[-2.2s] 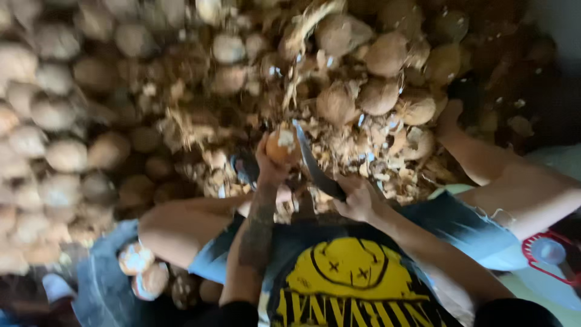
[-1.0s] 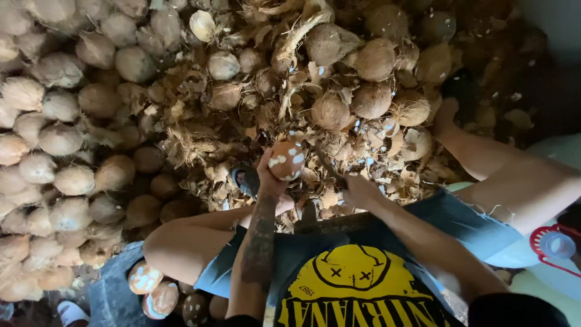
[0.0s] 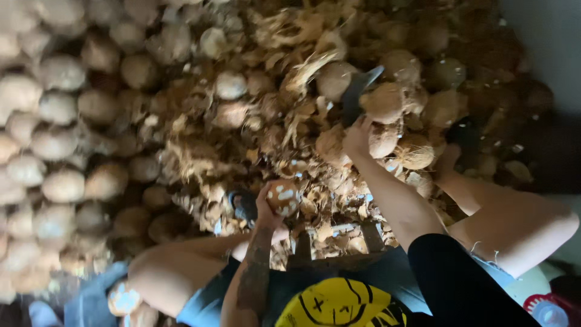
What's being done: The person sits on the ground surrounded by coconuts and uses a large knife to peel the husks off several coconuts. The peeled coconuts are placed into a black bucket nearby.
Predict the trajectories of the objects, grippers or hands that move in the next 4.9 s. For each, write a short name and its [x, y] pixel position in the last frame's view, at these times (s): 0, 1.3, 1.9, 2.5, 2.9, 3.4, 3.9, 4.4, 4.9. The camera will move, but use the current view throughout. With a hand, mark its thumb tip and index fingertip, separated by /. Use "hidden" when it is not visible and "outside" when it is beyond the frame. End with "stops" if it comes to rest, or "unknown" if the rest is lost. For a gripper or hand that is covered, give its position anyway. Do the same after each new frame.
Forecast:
peeled coconut with white patches: [283, 197] [172, 301] [180, 287] stops
large curved knife: [355, 94] hidden hidden [351, 102] [351, 102] [366, 121] [334, 185] [327, 190] [355, 160]
brown husked coconut: [332, 145] [332, 145] [332, 145] [332, 145] [335, 144] [318, 151] [293, 184] [294, 195] [314, 208]
left hand: [271, 181]/[280, 187] [131, 326]/[174, 284] [50, 325]/[113, 269] [240, 108]/[289, 126] [347, 144]/[326, 133] [301, 140]/[308, 134] [278, 164]/[282, 162] [280, 173]/[296, 173] [310, 180]/[322, 173]
right hand: [343, 134]/[365, 115] [171, 280]/[178, 275] [128, 235]/[127, 229] [383, 118]/[380, 116] [367, 115]/[354, 123] [366, 154]/[369, 147] [325, 231]/[324, 224] [335, 230]/[331, 222] [329, 200]/[344, 202]

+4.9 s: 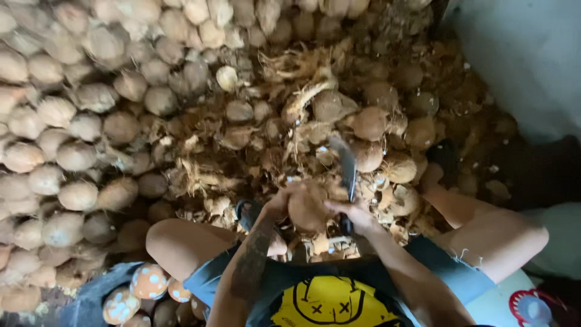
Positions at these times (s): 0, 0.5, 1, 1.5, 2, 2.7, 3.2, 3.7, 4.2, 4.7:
large curved knife: [347, 177] [348, 162] [364, 128] [343, 137] [360, 107] [369, 57] [381, 70] [350, 183] [323, 223] [334, 218]
brown husked coconut: [309, 207] [301, 202] [303, 201] [303, 204] [328, 188] [285, 183] [281, 182] [268, 176] [280, 194] [282, 195]
strip of coconut husk: hidden hidden [314, 172] [309, 183] [318, 149] [310, 68] [299, 60] [299, 60] hidden hidden
left hand: [305, 184]/[317, 181] [293, 205]/[318, 175] [299, 176]/[315, 181] [313, 167]/[321, 162] [318, 189]/[329, 160] [275, 182]/[290, 176] [265, 172]/[278, 163] [246, 169]/[266, 165] [268, 187]/[276, 185] [263, 193]/[277, 183]
right hand: [322, 201]/[336, 205] [312, 203]/[325, 203] [347, 176]/[339, 172] [342, 161]/[335, 172] [370, 115]/[340, 115] [350, 45]/[349, 50] [334, 80]/[335, 81] [326, 223]/[334, 223] [324, 249]/[328, 256] [333, 250]/[341, 251]

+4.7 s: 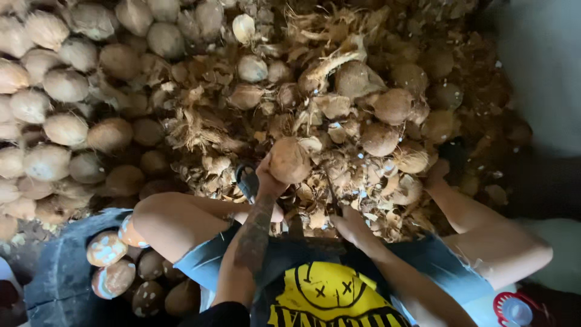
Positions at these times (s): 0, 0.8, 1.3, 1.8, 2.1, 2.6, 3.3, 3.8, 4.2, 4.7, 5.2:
large curved knife: [332, 193] [325, 194] [341, 166] [327, 180] [356, 240] [380, 254] [332, 198] [338, 203] [387, 249] [401, 253] [402, 217]
brown husked coconut: [290, 160] [294, 173] [291, 158] [293, 165] [288, 170] [288, 169] [287, 169] [282, 165] [287, 167] [288, 167] [293, 167]
left hand: [270, 155]/[285, 147] [283, 159]/[293, 164] [272, 159]/[289, 160] [270, 150]/[288, 152] [270, 155]/[286, 158] [267, 156]/[285, 154] [265, 154]/[285, 150] [264, 152]/[259, 141] [267, 158]/[285, 153] [273, 158]/[285, 158] [284, 160]/[283, 172]
right hand: [332, 224]/[338, 225] [325, 241]/[328, 247] [337, 213]/[341, 216] [325, 225]/[339, 241] [324, 221]/[330, 223] [326, 227]/[325, 218] [331, 228]/[336, 234] [329, 229]/[336, 234] [326, 218]/[331, 222] [338, 221]/[336, 227] [334, 213]/[339, 223]

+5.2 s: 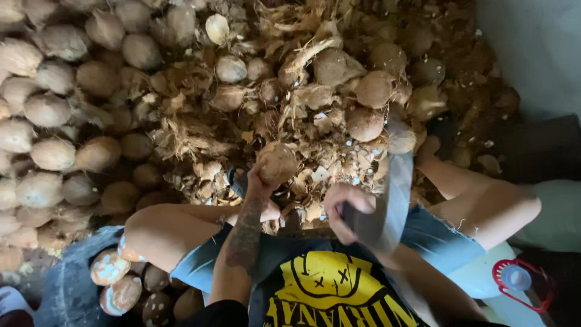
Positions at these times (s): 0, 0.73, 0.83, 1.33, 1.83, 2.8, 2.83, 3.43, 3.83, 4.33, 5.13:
large curved knife: [389, 200] [312, 181] [320, 184] [322, 181] [319, 188] [329, 189] [300, 172] [318, 184] [365, 219] [301, 183] [330, 189]
left hand: [266, 157]/[267, 170] [256, 161]/[264, 150] [251, 160]/[261, 148] [250, 152]/[261, 143] [252, 149]/[271, 143] [248, 151]/[267, 146] [247, 151]/[267, 145] [255, 148]/[277, 146] [257, 151]/[274, 152] [251, 150]/[275, 139] [255, 149]/[267, 153]
right hand: [322, 204]/[328, 213] [319, 220]/[329, 226] [325, 217]/[336, 224] [322, 208]/[324, 197] [323, 219]/[329, 218] [316, 203]/[309, 195] [316, 207]/[315, 200] [324, 215]/[337, 224] [322, 215]/[326, 216] [303, 230]/[309, 203] [337, 218]/[344, 230]

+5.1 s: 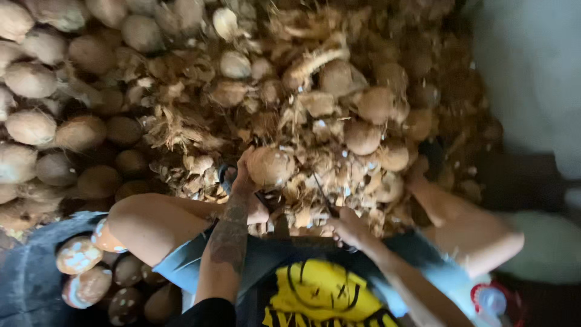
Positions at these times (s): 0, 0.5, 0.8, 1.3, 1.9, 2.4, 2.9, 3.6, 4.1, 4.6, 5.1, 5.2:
large curved knife: [324, 196] [313, 195] [378, 218] [323, 176] [331, 173] [303, 182] [306, 183] [376, 233] [316, 176] [309, 171] [307, 181] [293, 183]
brown husked coconut: [270, 166] [271, 169] [275, 163] [270, 152] [266, 163] [268, 155] [268, 158] [272, 158] [270, 150] stops
left hand: [255, 146]/[267, 151] [250, 127]/[268, 135] [262, 153]/[273, 151] [255, 149]/[255, 128] [238, 149]/[261, 145] [268, 166]/[261, 141] [250, 147]/[263, 149] [258, 150]/[271, 149] [252, 146]/[265, 140] stops
right hand: [328, 226]/[333, 239] [316, 232]/[324, 224] [322, 243]/[324, 240] [310, 215]/[314, 223] [322, 220]/[324, 223] [309, 227]/[316, 238] [319, 216]/[321, 236] [319, 232]/[323, 227] [301, 211]/[306, 198] [299, 217]/[303, 192] [297, 217]/[302, 196] [296, 222]/[300, 206]

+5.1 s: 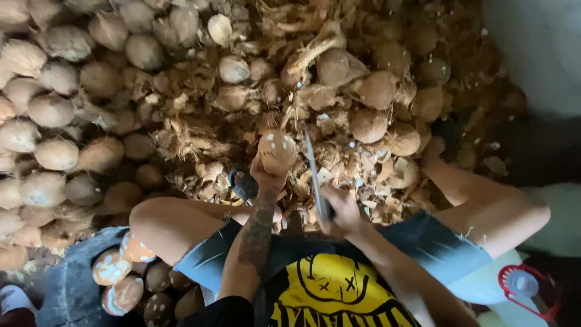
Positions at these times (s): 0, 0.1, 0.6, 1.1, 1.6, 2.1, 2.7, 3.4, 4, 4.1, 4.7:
large curved knife: [314, 177] [302, 181] [329, 171] [325, 191] [312, 181] [310, 180] [328, 188] [332, 162] [335, 165] [372, 222] [352, 162]
brown husked coconut: [277, 152] [278, 154] [277, 153] [279, 153] [282, 156] [285, 157] [278, 154] [276, 150] [279, 160] [283, 164] [286, 157]
left hand: [257, 153]/[268, 139] [255, 154]/[267, 140] [256, 157]/[271, 146] [257, 154]/[271, 144] [264, 148]/[283, 145] [263, 151]/[280, 148] [256, 153]/[272, 144] [256, 154]/[271, 150] [260, 147]/[277, 147] [265, 149]/[278, 152] [269, 151]/[281, 147]
right hand: [309, 215]/[311, 193] [310, 219]/[312, 202] [328, 215]/[326, 207] [324, 215]/[327, 221] [325, 216]/[325, 214] [327, 211]/[332, 206] [324, 214]/[331, 213] [329, 209]/[329, 210] [328, 205]/[329, 204] [327, 205]/[329, 204] [324, 215]/[342, 170]

